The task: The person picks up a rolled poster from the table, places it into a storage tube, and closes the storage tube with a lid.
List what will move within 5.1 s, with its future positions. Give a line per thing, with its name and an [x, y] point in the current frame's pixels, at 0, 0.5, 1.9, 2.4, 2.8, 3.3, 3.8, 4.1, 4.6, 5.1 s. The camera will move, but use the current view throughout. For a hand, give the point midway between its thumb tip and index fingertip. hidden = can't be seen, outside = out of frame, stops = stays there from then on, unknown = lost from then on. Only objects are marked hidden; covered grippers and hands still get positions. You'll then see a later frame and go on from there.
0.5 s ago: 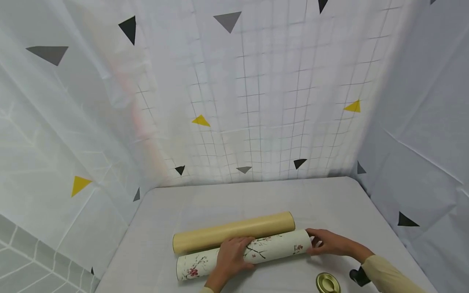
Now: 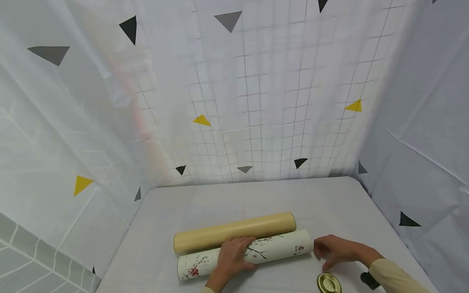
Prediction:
round gold lid: [329, 283] [328, 286] [318, 246] [320, 236] [320, 231] [318, 234] [316, 236] hidden hidden hidden
right hand: [325, 263] [327, 268] [317, 248] [319, 237] [318, 231] [314, 220] [312, 226] [310, 225] [309, 225] [305, 227]

